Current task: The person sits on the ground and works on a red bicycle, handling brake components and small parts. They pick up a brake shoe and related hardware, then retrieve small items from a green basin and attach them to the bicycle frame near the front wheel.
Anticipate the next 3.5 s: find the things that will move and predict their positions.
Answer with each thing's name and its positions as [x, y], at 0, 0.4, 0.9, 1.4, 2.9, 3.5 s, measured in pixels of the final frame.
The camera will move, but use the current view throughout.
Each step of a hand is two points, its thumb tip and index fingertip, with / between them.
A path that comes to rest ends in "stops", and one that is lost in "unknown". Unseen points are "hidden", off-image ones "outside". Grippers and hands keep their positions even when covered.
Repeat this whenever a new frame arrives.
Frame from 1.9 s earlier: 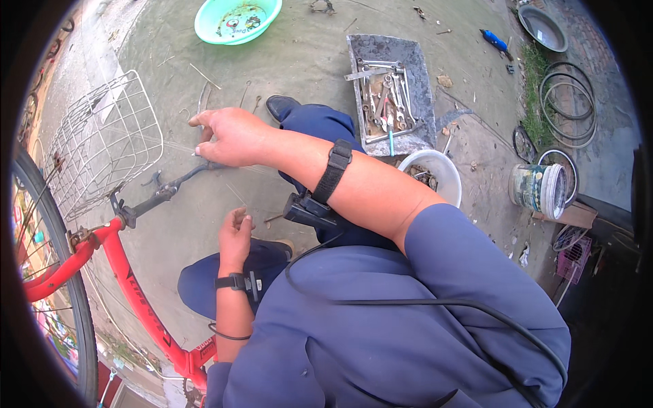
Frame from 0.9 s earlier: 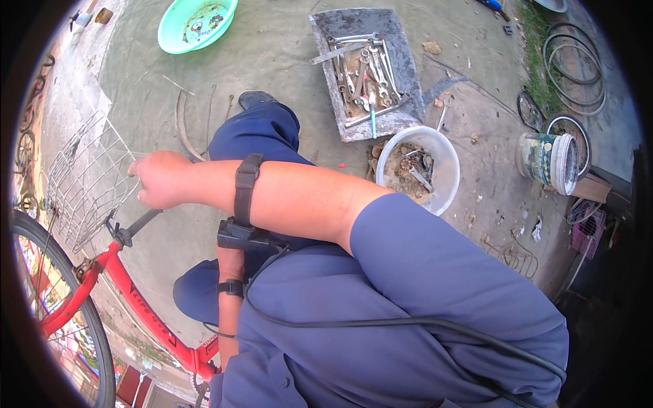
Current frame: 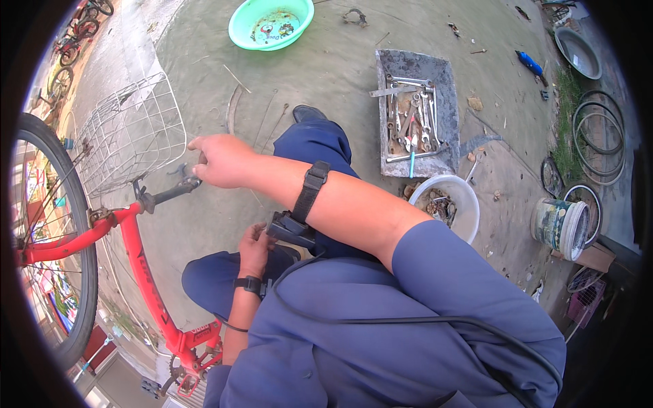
green plastic basin: [271, 21] [271, 21] [271, 21] [271, 21] [278, 28] [327, 62]
left hand: [267, 231]/[267, 225] [268, 229]/[268, 223] [272, 225]/[271, 219] [274, 223]/[276, 219] [262, 208]/[266, 208] [264, 220]/[268, 219]
right hand: [198, 171]/[194, 148] [202, 169]/[197, 145] [199, 140]/[198, 122] [313, 11]/[316, 16] [305, 35]/[305, 40] [369, 87]/[365, 92]

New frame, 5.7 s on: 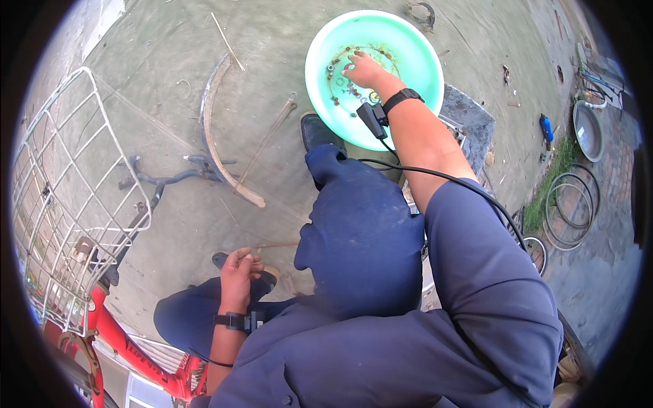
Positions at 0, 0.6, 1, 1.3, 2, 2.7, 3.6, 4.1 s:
small metal nut: hidden hidden hidden hidden hidden hidden [372, 79] [428, 66]
left hand: [249, 256]/[250, 249] [243, 254]/[245, 248] [243, 253]/[244, 247] [243, 253]/[244, 247] [246, 254]/[248, 248] [249, 255]/[248, 248] [250, 255]/[249, 249] [258, 271]/[257, 261]
right hand: [343, 74]/[350, 57] [346, 63]/[343, 60] [351, 66]/[346, 58] [349, 66]/[342, 60] [364, 92]/[358, 86] [369, 91]/[365, 88] [367, 87]/[369, 86] [432, 73]/[426, 65]

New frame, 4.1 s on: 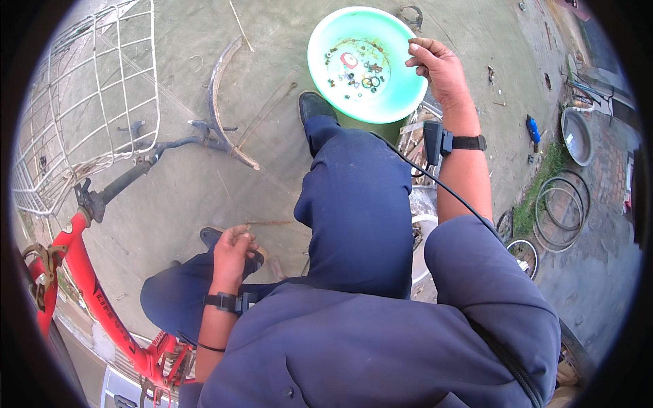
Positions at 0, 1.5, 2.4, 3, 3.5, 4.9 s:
small metal bolt: hidden [185, 354] [57, 243] [54, 239] [55, 237] [56, 246]
small metal nut: [410, 43] [191, 329] hidden hidden hidden hidden
left hand: [247, 234]/[246, 227] [189, 353]/[175, 356] [57, 254]/[55, 239] [55, 249]/[55, 236] [52, 249]/[57, 234] [54, 256]/[61, 245]
right hand: [413, 47]/[409, 43] [201, 329]/[202, 326] [249, 169]/[228, 166] [240, 179]/[223, 172] [233, 189]/[214, 179] [49, 263]/[40, 234]

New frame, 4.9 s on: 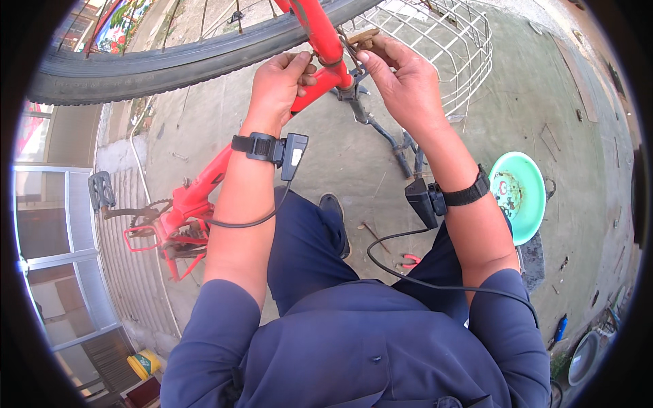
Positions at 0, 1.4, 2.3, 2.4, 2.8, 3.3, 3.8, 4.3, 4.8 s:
small metal bolt: [313, 55] [314, 55] [313, 55] [313, 54] [313, 98] [313, 152] [314, 200] hidden hidden
left hand: [306, 53]/[311, 61] [307, 59]/[311, 56] [306, 55]/[312, 59] [306, 55]/[311, 57] [281, 55]/[283, 50] [269, 92]/[271, 82] [324, 202]/[327, 196] [348, 199]/[346, 194] [567, 188]/[563, 184]
right hand: [362, 54]/[367, 39] [363, 53]/[366, 54] [362, 54]/[364, 52] [363, 53]/[364, 51] [360, 55]/[366, 44] [504, 149]/[499, 135] [477, 189]/[470, 178] [488, 207]/[476, 204] [557, 330]/[546, 328]

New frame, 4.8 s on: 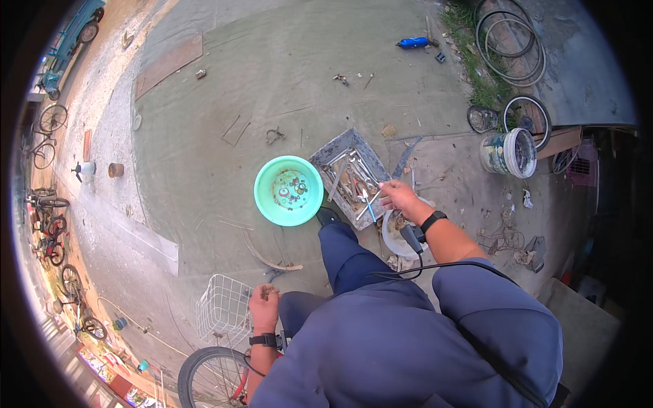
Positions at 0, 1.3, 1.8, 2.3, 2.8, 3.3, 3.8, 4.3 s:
left hand: [273, 291]/[272, 287] [269, 51]/[269, 54] outside [456, 21]/[455, 24] [483, 48]/[483, 51] [489, 74]/[489, 79] [492, 120]/[491, 124] [487, 167]/[485, 170]
right hand: [379, 183]/[379, 189] [431, 111]/[426, 120] [421, 159]/[412, 163] [372, 158]/[365, 154] [332, 70]/[325, 74] [318, 89]/[316, 88] [319, 118]/[317, 116] [329, 167]/[323, 163]

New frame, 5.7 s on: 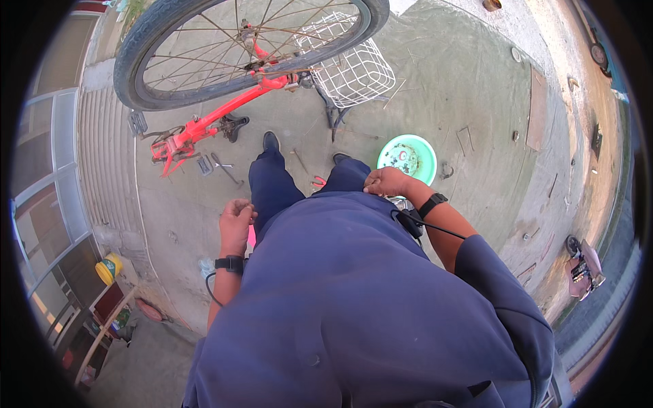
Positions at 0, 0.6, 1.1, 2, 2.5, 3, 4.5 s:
curved bicycle fender with wire stays: [338, 120] [338, 120] [338, 120] [349, 111] [335, 138] [343, 153] [242, 116]
small metal bolt: hidden [225, 161] [256, 152] [297, 142] [303, 135] hidden hidden
left hand: [249, 206]/[249, 203] [224, 170]/[225, 168] [275, 155]/[276, 153] [294, 141]/[297, 138] [296, 137]/[301, 136] [298, 157]/[296, 158] [271, 166]/[270, 152]
right hand: [366, 192]/[368, 190] [324, 185]/[326, 188] [335, 155]/[337, 160] [352, 132]/[347, 132] [343, 156]/[339, 159] [345, 178]/[343, 177] [302, 168]/[304, 163]

